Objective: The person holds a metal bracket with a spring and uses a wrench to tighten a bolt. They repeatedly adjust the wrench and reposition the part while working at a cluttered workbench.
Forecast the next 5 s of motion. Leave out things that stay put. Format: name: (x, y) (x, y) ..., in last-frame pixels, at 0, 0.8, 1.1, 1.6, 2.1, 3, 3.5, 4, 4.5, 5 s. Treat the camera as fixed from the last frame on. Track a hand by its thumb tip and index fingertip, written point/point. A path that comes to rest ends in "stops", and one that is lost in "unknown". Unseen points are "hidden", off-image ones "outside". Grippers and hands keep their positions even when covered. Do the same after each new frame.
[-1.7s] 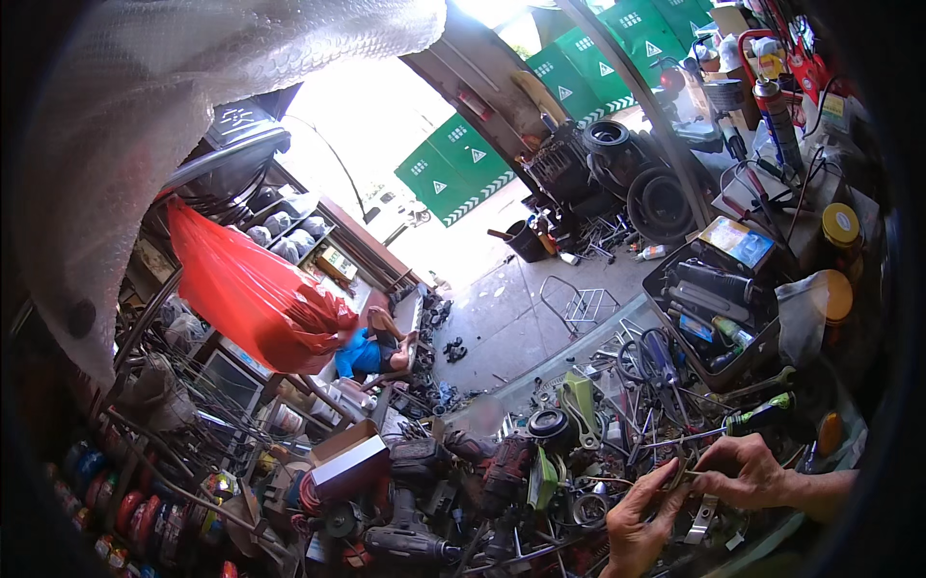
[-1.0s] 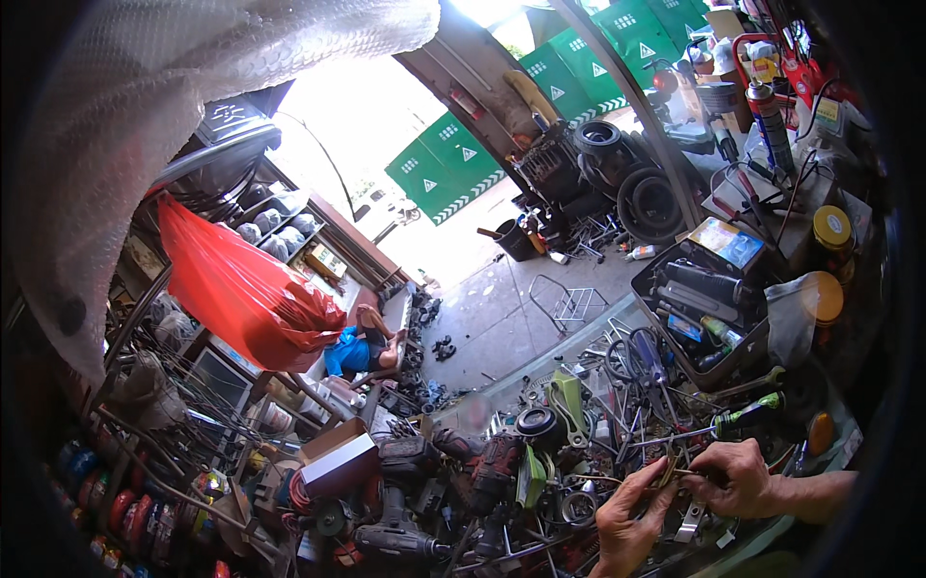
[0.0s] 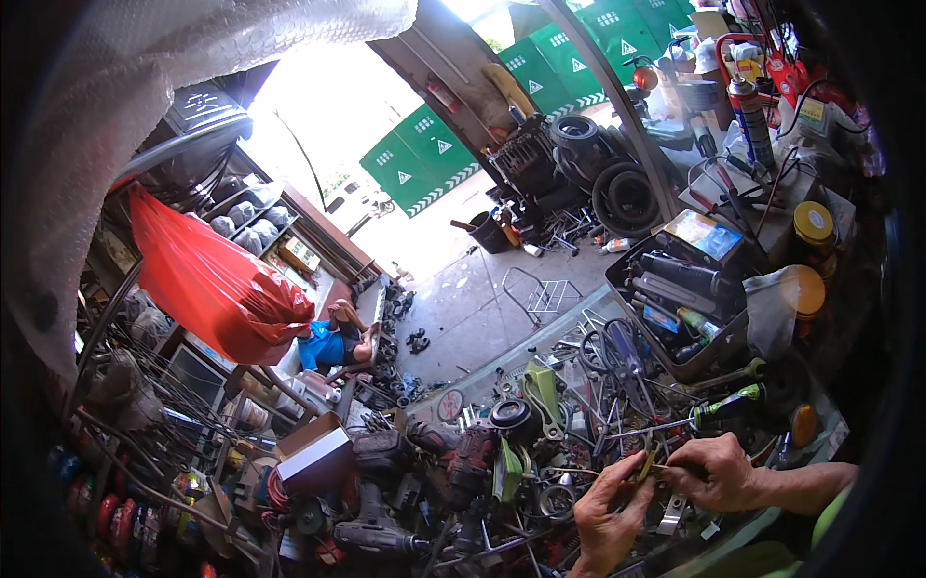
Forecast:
long perforated metal bracket: (644, 468) (590, 510) (604, 504) (611, 509) (606, 507) (639, 513) (627, 511) (626, 509) (636, 506) (631, 504)
bent metal clamp plate: (673, 513) (673, 513) (673, 513) (673, 513) (676, 496) (682, 462) (636, 459) (642, 462) (653, 483) (669, 434)
bent metal clamp plate: hidden hidden hidden hidden hidden (680, 474) (681, 450) (664, 463) stops
metal bolt: (661, 467) hidden hidden hidden hidden hidden (711, 417) (691, 454) (698, 444) (728, 415)
left hand: (650, 480)/(639, 452) (557, 463)/(573, 455) (587, 463)/(593, 450) (593, 464)/(608, 449) (588, 460)/(597, 457) (652, 481)/(646, 459) (632, 472)/(634, 454) (635, 474)/(633, 458) (624, 476)/(647, 460) (610, 462)/(632, 435)
right hand: (663, 479)/(669, 466) (698, 428)/(689, 438) (677, 493)/(683, 466) (687, 510)/(665, 490) (674, 461)/(676, 458) (681, 425)/(678, 449) (683, 420)/(683, 445) (670, 456)/(677, 456) (669, 465)/(671, 464) (689, 423)/(687, 427)

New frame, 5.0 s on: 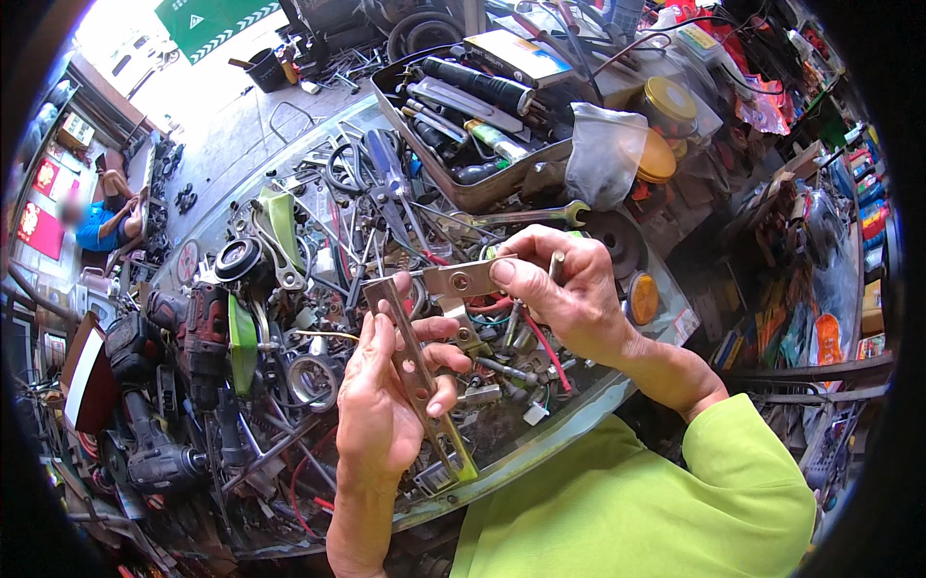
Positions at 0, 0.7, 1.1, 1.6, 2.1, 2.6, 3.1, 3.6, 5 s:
long perforated metal bracket: (420, 381) (432, 383) (437, 378) (446, 386) (446, 384) (446, 377) (415, 379) (438, 382) (432, 377)
bent metal clamp plate: (460, 280) (442, 307) (431, 311) (433, 310) (430, 315) (429, 305) (452, 261) (426, 322) (432, 317)
metal bolt: (557, 266) (531, 291) (522, 292) (526, 288) (521, 294) (526, 279) (555, 257) (521, 288) (527, 294)
left hand: (375, 320)/(404, 280) (415, 334)/(453, 312) (431, 338)/(443, 310) (441, 342)/(453, 312) (452, 349)/(467, 320) (430, 347)/(439, 303) (373, 321)/(401, 294) (421, 349)/(439, 314) (440, 354)/(420, 313)
right hand: (495, 269)/(489, 273) (475, 297)/(466, 302) (472, 306)/(458, 314) (471, 301)/(457, 304) (471, 307)/(454, 313) (476, 289)/(463, 302) (500, 255)/(480, 261) (467, 298)/(452, 311) (472, 304)/(458, 313)

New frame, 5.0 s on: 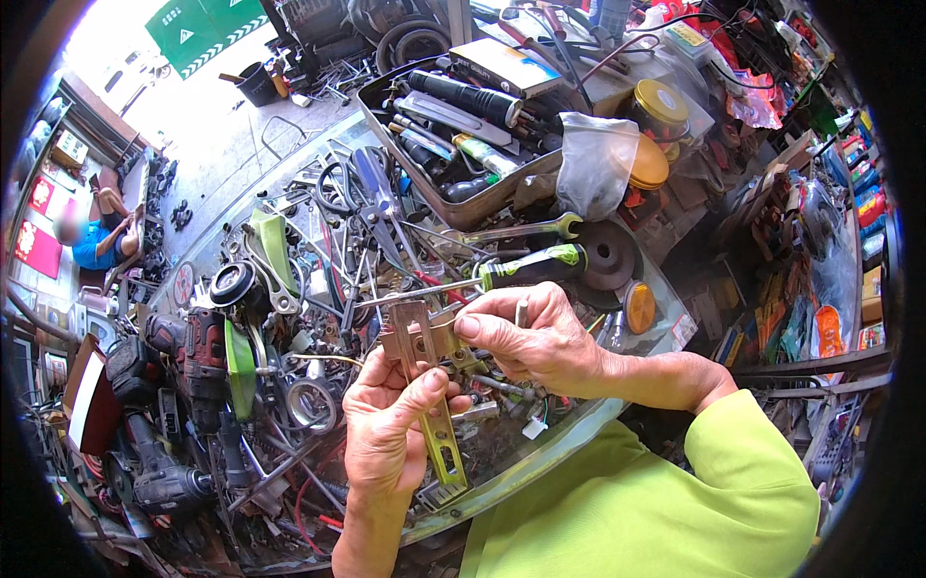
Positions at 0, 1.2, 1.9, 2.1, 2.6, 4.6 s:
long perforated metal bracket: (430, 397) (402, 407) (402, 404) (405, 407) (444, 420) (395, 413)
bent metal clamp plate: (427, 338) (459, 281) (465, 290) stops
bent metal clamp plate: (457, 352) (457, 352) (450, 343) (444, 343) (425, 343) (363, 389)
metal bolt: (521, 312) (536, 264) (525, 301) (521, 313) (511, 342) (446, 351)
left hand: (436, 376)/(416, 333) (342, 348)/(398, 334) (355, 370)/(387, 342) (363, 373)/(395, 352) (444, 419)/(452, 379) (393, 400)/(347, 377)
right hand: (466, 325)/(453, 333) (488, 264)/(482, 261) (452, 369)/(476, 339) (465, 376)/(474, 347) (465, 371)/(453, 350) (465, 387)/(425, 321)

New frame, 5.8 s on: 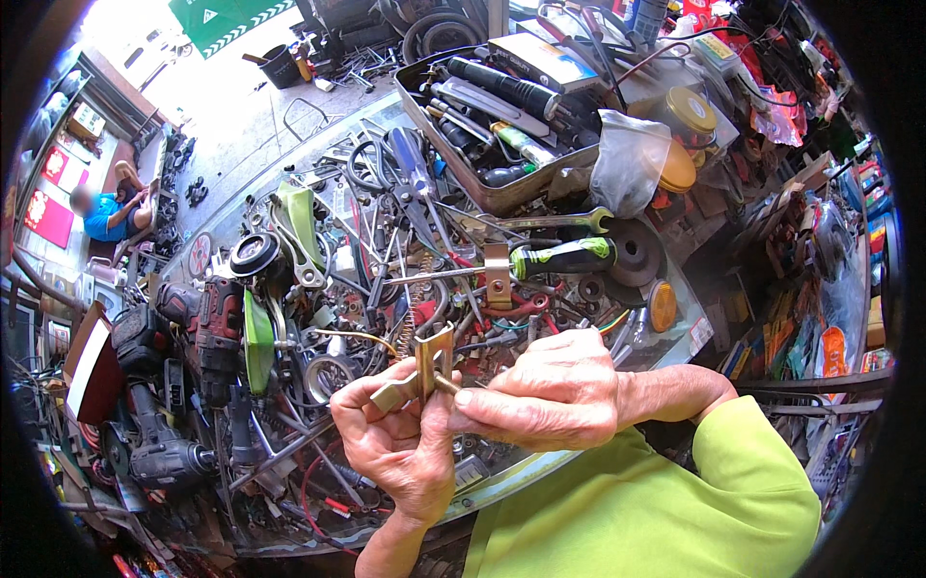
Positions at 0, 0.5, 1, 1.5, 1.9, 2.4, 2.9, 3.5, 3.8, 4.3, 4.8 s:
long perforated metal bracket: (433, 368) (407, 389) (434, 363) (412, 374) (425, 374) (414, 367) (424, 368) (428, 363) (424, 364) stops
bent metal clamp plate: (405, 387) (396, 404) (415, 381) (392, 380) (408, 380) (401, 379) (411, 376) (413, 375) (407, 387) stops
metal bolt: (447, 384) (444, 407) (462, 378) (447, 381) (460, 380) (452, 374) (456, 373) (451, 367) (454, 373) (453, 373) (447, 377)
left hand: (445, 395)/(380, 380) (438, 415)/(369, 421) (458, 396)/(387, 408) (433, 389)/(365, 393) (453, 397)/(384, 399) (441, 386)/(380, 394) (452, 388)/(391, 391) (444, 379)/(394, 382) (440, 380)/(392, 380) (443, 385)/(401, 375) (443, 390)/(398, 379)
right hand: (486, 422)/(472, 396) (469, 421)/(466, 392) (488, 405)/(505, 389) (464, 398)/(471, 365) (468, 403)/(471, 367) (469, 398)/(478, 364) (469, 395)/(482, 367) (468, 390)/(482, 372) (466, 393)/(477, 368) (466, 397)/(473, 370) (462, 402)/(474, 371)

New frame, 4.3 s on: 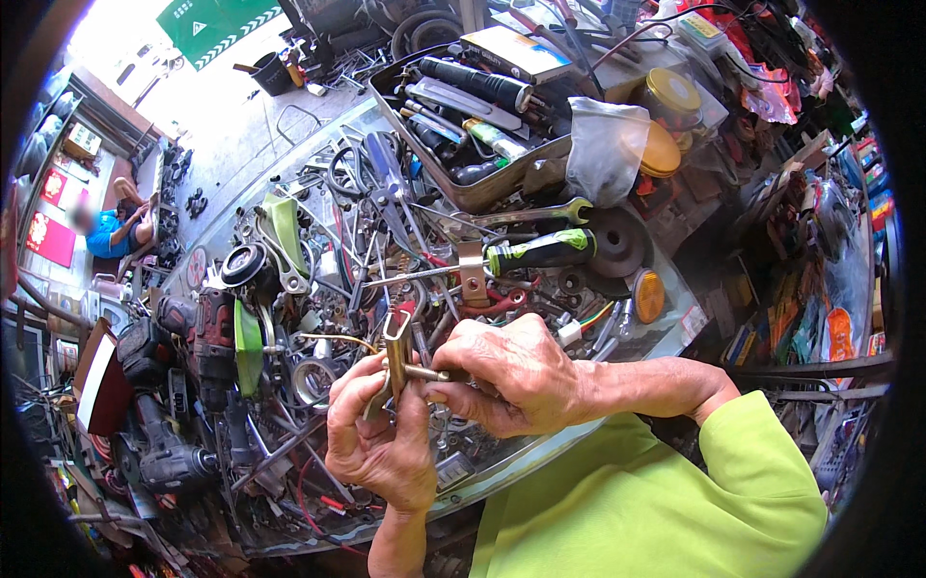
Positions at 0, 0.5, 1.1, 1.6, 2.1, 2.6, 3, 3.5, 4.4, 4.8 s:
long perforated metal bracket: (398, 364) (393, 365) (403, 371) (387, 367) (383, 363) (396, 366) (395, 365) (342, 395) (385, 391) (405, 406)
bent metal clamp plate: (382, 390) (377, 387) (390, 382) (376, 386) (372, 388) (384, 383) (383, 385) (298, 384) (354, 370) (370, 369)
metal bolt: (424, 373) (418, 377) (417, 378) (408, 377) (409, 381) (413, 378) (412, 376) (309, 374) (374, 377) (383, 363)
silver open-end wrench: (527, 215) (527, 215) (527, 215) (527, 215) (527, 215) (527, 215) (527, 215) (527, 215) (513, 216) (499, 200)
left hand: (419, 384)/(375, 376) (419, 389)/(371, 379) (424, 389)/(380, 386) (409, 390)/(369, 385) (408, 392)/(367, 386) (419, 391)/(375, 383) (419, 390)/(377, 384) (306, 387)/(286, 365) (365, 385)/(341, 370) (378, 375)/(375, 368)
right hand: (437, 396)/(444, 369) (432, 400)/(446, 370) (437, 391)/(442, 390) (433, 392)/(438, 381) (429, 400)/(435, 375) (436, 402)/(440, 381) (432, 389)/(445, 392) (523, 275)/(531, 237) (530, 215)/(520, 203) (529, 209)/(525, 193)

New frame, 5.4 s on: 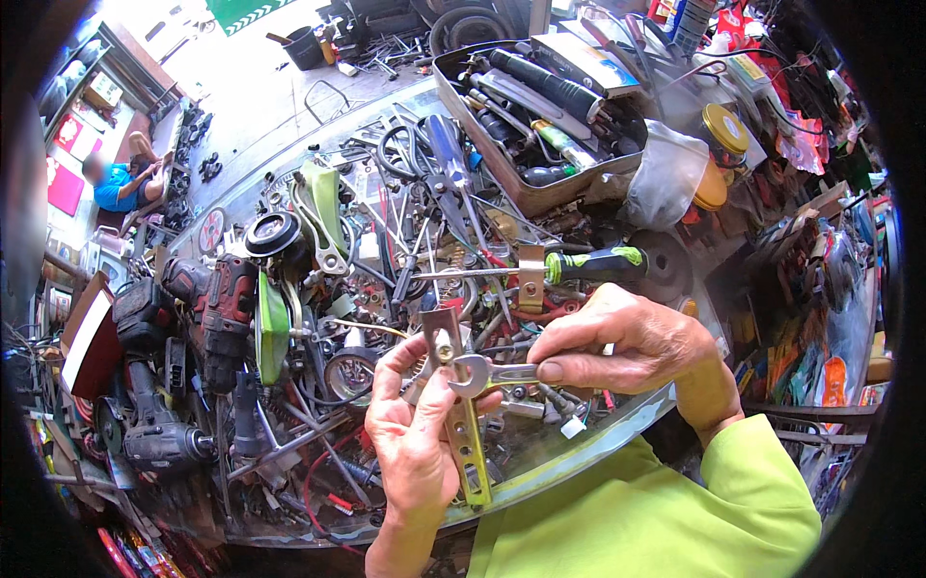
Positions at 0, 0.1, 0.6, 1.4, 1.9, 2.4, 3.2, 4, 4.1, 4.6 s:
long perforated metal bracket: (457, 407) (457, 404) (461, 401) (472, 409) (411, 379) (354, 350) (526, 312) (506, 337) (513, 331) (533, 350)
bent metal clamp plate: (424, 368) (424, 369) (447, 346) (463, 354) hidden hidden hidden hidden hidden hidden
metal bolt: (444, 354) (444, 358) (457, 369) (462, 369) (421, 361) (459, 331) (532, 271) (528, 258) (533, 250) (550, 257)
silver open-end wrench: (524, 373) (520, 370) (519, 366) (533, 365) (455, 417) (478, 410) (532, 390) (642, 254) (651, 320) (787, 268)
left hand: (445, 370)/(426, 341) (443, 371)/(429, 334) (447, 373)/(432, 324) (456, 379)/(451, 333) (406, 374)/(374, 332) (486, 387)/(474, 362) (525, 284)/(523, 234) (520, 269)/(517, 213) (517, 265)/(515, 209) (543, 277)/(547, 231)
right hand: (548, 373)/(542, 371) (547, 371)/(542, 370) (547, 371)/(542, 366) (564, 392)/(542, 363) (503, 530)/(500, 495) (431, 421)/(400, 394) (574, 478)/(562, 463) (748, 273)/(709, 235) (713, 411)/(711, 346) unknown

